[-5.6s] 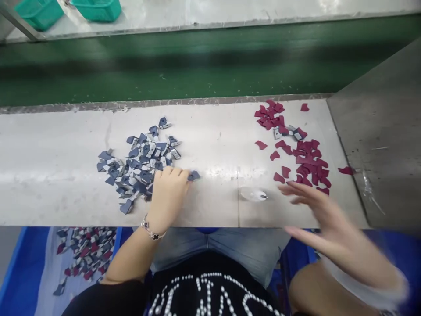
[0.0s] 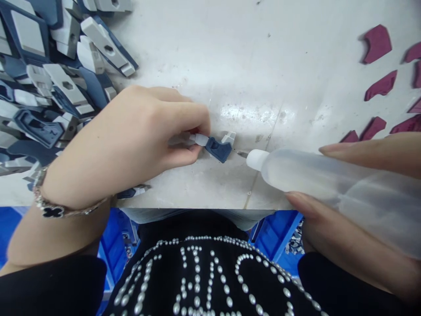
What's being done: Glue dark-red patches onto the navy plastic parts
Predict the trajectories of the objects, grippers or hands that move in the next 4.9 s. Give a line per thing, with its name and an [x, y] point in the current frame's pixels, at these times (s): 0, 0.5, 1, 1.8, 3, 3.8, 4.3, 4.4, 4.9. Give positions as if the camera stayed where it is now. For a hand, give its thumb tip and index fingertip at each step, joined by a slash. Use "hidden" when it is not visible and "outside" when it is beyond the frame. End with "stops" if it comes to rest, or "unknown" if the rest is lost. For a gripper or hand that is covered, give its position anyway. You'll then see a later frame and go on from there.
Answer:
navy and grey plastic part: [216, 147] [218, 146] [221, 145] [233, 174] [243, 187] [243, 176] stops
dark-red patch: [381, 85] [381, 85] [381, 85] [389, 79] [252, 218] [246, 184] [244, 184] stops
left hand: [196, 139]/[199, 147] [204, 140]/[204, 144] [212, 145]/[207, 144] [225, 187]/[230, 178] [244, 225]/[248, 216] [232, 188]/[240, 184] [231, 188]/[237, 184] stops

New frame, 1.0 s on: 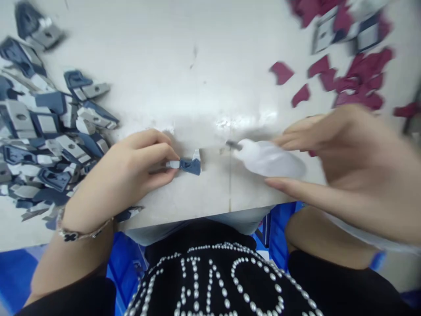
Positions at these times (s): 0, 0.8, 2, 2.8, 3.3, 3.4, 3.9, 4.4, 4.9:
navy and grey plastic part: [189, 165] [209, 185] [208, 195] [211, 185] stops
dark-red patch: [301, 95] [301, 93] [220, 219] [216, 192] [214, 192] [214, 193] [214, 192] stops
left hand: [178, 168]/[177, 167] [204, 197]/[206, 189] [218, 226]/[216, 218] [209, 197]/[212, 193] [208, 197]/[210, 193] stops

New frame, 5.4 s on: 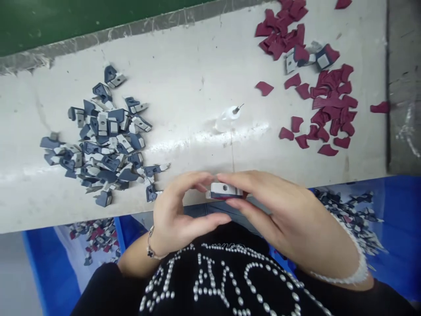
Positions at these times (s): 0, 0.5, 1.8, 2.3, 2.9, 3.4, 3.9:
translucent glue bottle: [226, 119] [226, 119] [226, 119] [226, 119] [223, 123] [257, 100] [358, 147]
navy and grey plastic part: [224, 190] [235, 222] [209, 203] [199, 259] [167, 76] [153, 53] [153, 53]
dark-red patch: [225, 197] hidden hidden [199, 247] [172, 73] [154, 47] [154, 47]
navy and grey plastic part: [114, 76] [114, 76] [114, 76] [114, 76] [114, 76] [90, 42] [193, 146]
left hand: [230, 218]/[216, 178] [235, 225]/[237, 207] [234, 209]/[211, 204] [213, 240]/[220, 213] [166, 71]/[165, 79] [125, 77]/[131, 72] [199, 156]/[200, 144]
right hand: [232, 198]/[212, 181] [248, 218]/[227, 221] [213, 199]/[223, 206] [204, 199]/[226, 215] [211, 133]/[212, 110] [240, 114]/[251, 88] [298, 162]/[303, 130]

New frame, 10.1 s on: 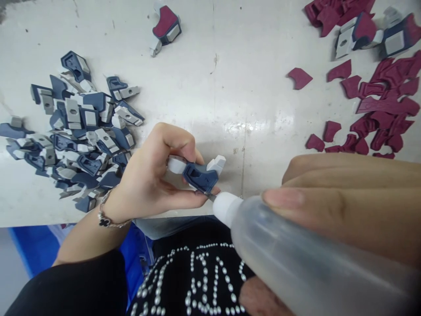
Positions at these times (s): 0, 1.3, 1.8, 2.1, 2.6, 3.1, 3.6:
translucent glue bottle: hidden hidden hidden hidden [232, 97] [228, 111] [228, 111]
navy and grey plastic part: [199, 176] [201, 174] [197, 169] [189, 179] [198, 180] [197, 168] [159, 195]
dark-red patch: [299, 78] [299, 78] [299, 78] [299, 78] [299, 78] [290, 76] [275, 100]
left hand: [212, 199]/[194, 163] [215, 190]/[199, 165] [215, 186]/[196, 159] [212, 205]/[185, 175] [213, 201]/[199, 174] [205, 186]/[187, 163] unknown

